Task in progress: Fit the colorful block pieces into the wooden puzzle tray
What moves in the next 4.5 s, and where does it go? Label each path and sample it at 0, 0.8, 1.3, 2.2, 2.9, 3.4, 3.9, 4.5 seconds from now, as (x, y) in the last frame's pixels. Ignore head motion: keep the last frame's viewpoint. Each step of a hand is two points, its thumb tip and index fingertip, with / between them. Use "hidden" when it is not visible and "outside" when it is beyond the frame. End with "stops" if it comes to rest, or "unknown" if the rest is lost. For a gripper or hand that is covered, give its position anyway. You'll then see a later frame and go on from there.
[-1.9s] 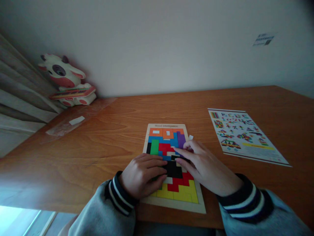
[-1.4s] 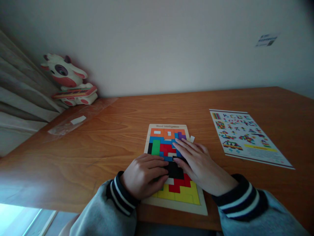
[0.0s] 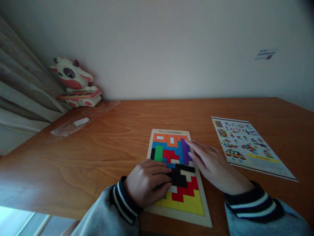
purple T-shaped block: (187, 160) (188, 160) (201, 161) (204, 156) hidden hidden (205, 158) hidden
small purple block: (186, 151) (186, 151) (186, 151) (186, 151) (186, 151) (187, 153) (203, 147) hidden
right hand: (192, 154)/(185, 142) (192, 168)/(188, 167) (197, 165)/(195, 163) (205, 159)/(206, 158) (191, 162)/(190, 161) (193, 159)/(188, 157) (207, 150)/(204, 149) (190, 167)/(191, 167)

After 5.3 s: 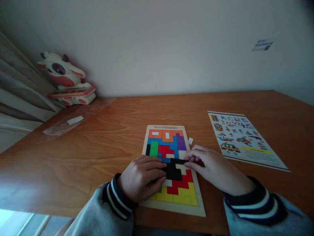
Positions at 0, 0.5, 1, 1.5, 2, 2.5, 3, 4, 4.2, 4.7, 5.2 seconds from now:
long black bar block: (180, 161) (180, 161) (179, 161) (181, 161) (189, 148) (185, 158) (184, 158) hidden hidden (183, 160) (183, 160)
right hand: (187, 162)/(188, 163) (186, 164)/(182, 159) (185, 162)/(182, 158) (191, 165)/(181, 158) (195, 157)/(189, 155) (190, 161)/(184, 159) (187, 161)/(182, 149) (179, 162)/(174, 154) (175, 163)/(173, 155) (188, 157)/(175, 143) (200, 152)/(197, 144)

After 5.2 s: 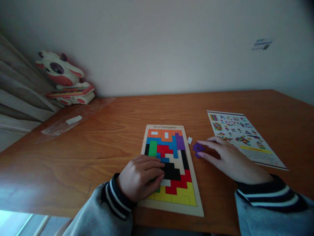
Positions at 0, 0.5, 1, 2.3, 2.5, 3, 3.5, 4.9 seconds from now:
wooden puzzle tray: (168, 166) (166, 165) (162, 165) (165, 167) stops
purple T-shaped block: (198, 153) (203, 148) hidden (210, 147) (210, 148) (171, 154) (168, 156) (167, 159)
left hand: (162, 175)/(165, 175) (159, 172)/(164, 173) (150, 157)/(152, 152) (149, 157)/(150, 154) (150, 156)/(150, 154) (150, 157)/(151, 155) (149, 157)/(151, 155) (160, 169)/(166, 161)
right hand: (200, 152)/(197, 143) (200, 150)/(199, 146) (189, 159)/(197, 156) (209, 148)/(207, 144) (207, 149)/(206, 147) (172, 152)/(167, 151) (168, 156)/(167, 157) (176, 161)/(169, 152)

